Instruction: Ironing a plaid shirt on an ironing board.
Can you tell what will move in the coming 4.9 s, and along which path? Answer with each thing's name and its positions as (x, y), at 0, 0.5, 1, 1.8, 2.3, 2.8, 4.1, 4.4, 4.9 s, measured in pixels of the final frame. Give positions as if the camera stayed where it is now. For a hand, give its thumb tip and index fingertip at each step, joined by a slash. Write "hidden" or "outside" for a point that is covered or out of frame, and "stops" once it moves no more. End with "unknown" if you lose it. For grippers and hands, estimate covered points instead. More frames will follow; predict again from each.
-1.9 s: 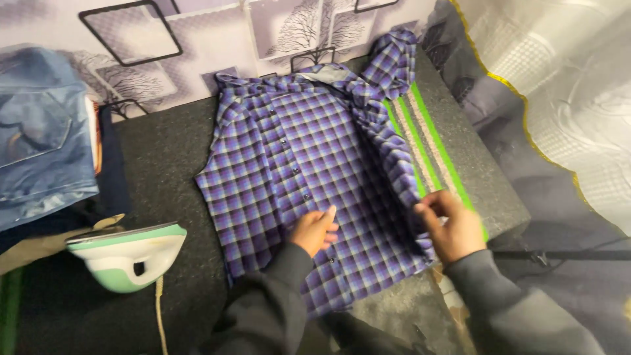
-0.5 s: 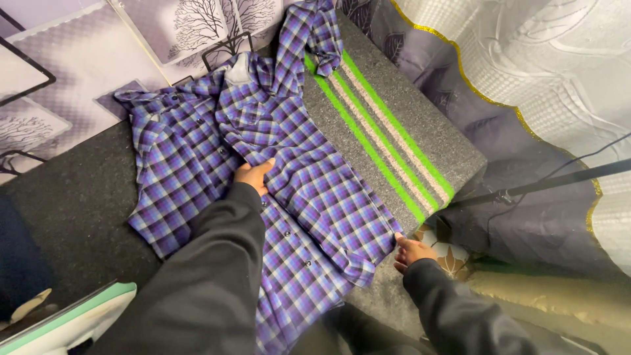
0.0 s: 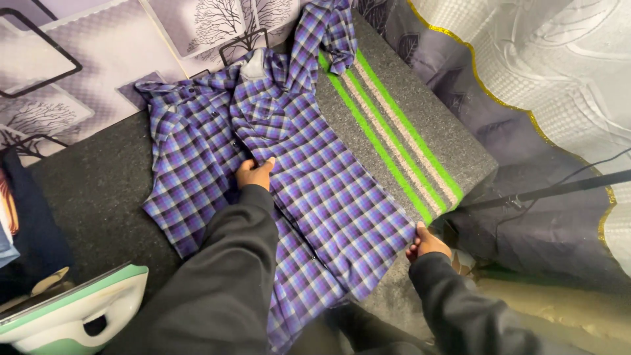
purple plaid shirt: (281, 182) (273, 178) (283, 175) (281, 174) (282, 174) (280, 173) (265, 183) (271, 193) (267, 198)
left hand: (273, 159)/(268, 159) (266, 169)/(269, 174) (216, 98)/(223, 96) (192, 82)/(218, 89) (184, 71)/(177, 58) (227, 105)/(202, 91) (306, 237)/(288, 221) (308, 242)/(294, 239) (314, 233)/(293, 239)
right hand: (419, 224)/(419, 237) (419, 222)/(422, 236) (410, 239)/(413, 245) (392, 257)/(394, 261) (387, 285)/(388, 280) (375, 284)/(378, 288) (420, 231)/(419, 234) (424, 231)/(423, 231) (372, 278)/(371, 278)

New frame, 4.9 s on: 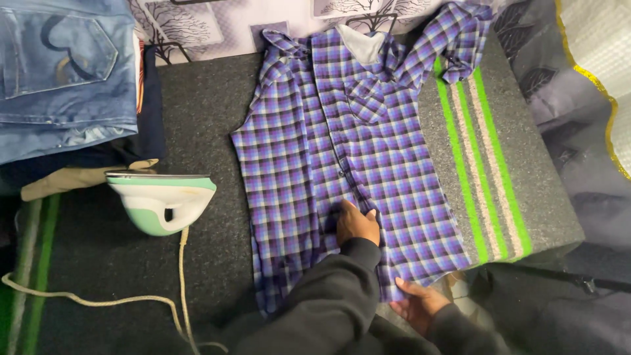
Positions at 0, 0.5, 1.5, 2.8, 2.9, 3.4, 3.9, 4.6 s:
purple plaid shirt: (345, 163) (346, 163) (336, 165) (333, 157) stops
white and green iron: (163, 201) (163, 201) (163, 201) (166, 174) (162, 172) (156, 161) (381, 200) (378, 173)
cream iron power cord: (148, 299) (148, 299) (148, 299) (114, 301) (95, 305) (72, 332) (41, 256) (227, 255)
left hand: (372, 212)/(351, 210) (359, 210)/(339, 196) (380, 276)/(380, 259) (202, 283)/(199, 277) (190, 279)/(187, 277) (144, 286)/(144, 273) (143, 232)/(140, 243) (286, 252)/(286, 236)
right hand: (404, 279)/(402, 279) (404, 285)/(403, 293) (454, 236)/(462, 226) (148, 217)/(171, 208) (142, 214)/(163, 205) (162, 176)/(168, 175) (381, 181)/(388, 202) (381, 154)/(381, 167)

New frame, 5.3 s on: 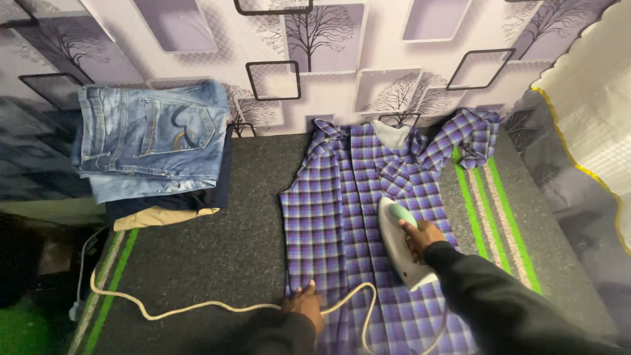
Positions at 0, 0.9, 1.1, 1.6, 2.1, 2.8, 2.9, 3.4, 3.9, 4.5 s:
white and green iron: (406, 242) (407, 259) (419, 226) (435, 266) (448, 302) outside (438, 352) (435, 295) (413, 242) (383, 189)
cream iron power cord: (276, 307) (273, 308) (272, 312) (321, 307) (316, 310) (315, 313) (314, 312) (311, 315) (270, 310) (272, 309)
left hand: (315, 319)/(319, 302) (313, 313)/(318, 298) (316, 319)/(317, 306) (311, 319)/(314, 309) (305, 325)/(316, 297) (301, 327)/(315, 300) (301, 325)/(314, 300) (301, 327)/(314, 303) (305, 322)/(314, 310) (309, 310)/(317, 299)
right hand: (402, 221)/(408, 237) (411, 236)/(413, 258) (426, 203)/(427, 227) (450, 246)/(445, 271) (469, 287)/(455, 312) (472, 350)/outside (464, 344)/outside (451, 274)/(445, 295) (416, 227)/(419, 245) (378, 168)/(386, 184)

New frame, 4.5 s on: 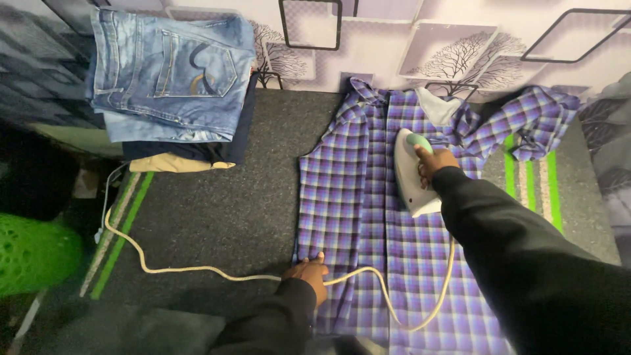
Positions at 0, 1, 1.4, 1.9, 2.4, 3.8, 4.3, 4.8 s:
white and green iron: (416, 172) (430, 202) (455, 219) (469, 213) (472, 283) (230, 157) (237, 174) (246, 181)
cream iron power cord: (278, 279) (279, 273) (283, 269) (285, 269) (288, 275) (151, 231) (160, 220) (179, 215)
left hand: (315, 283)/(325, 274) (317, 278)/(320, 271) (321, 273)/(323, 266) (323, 272)/(325, 267) (334, 273)/(326, 275) (97, 283)/(102, 286) (97, 290)/(114, 283) (167, 261)/(169, 252)
right hand: (416, 147)/(421, 167) (439, 180)/(436, 199) (467, 194)/(465, 216) (482, 189)/(481, 212) (496, 259)/(486, 281) (221, 196)/(230, 179) (230, 208)/(239, 193) (259, 217)/(255, 203)

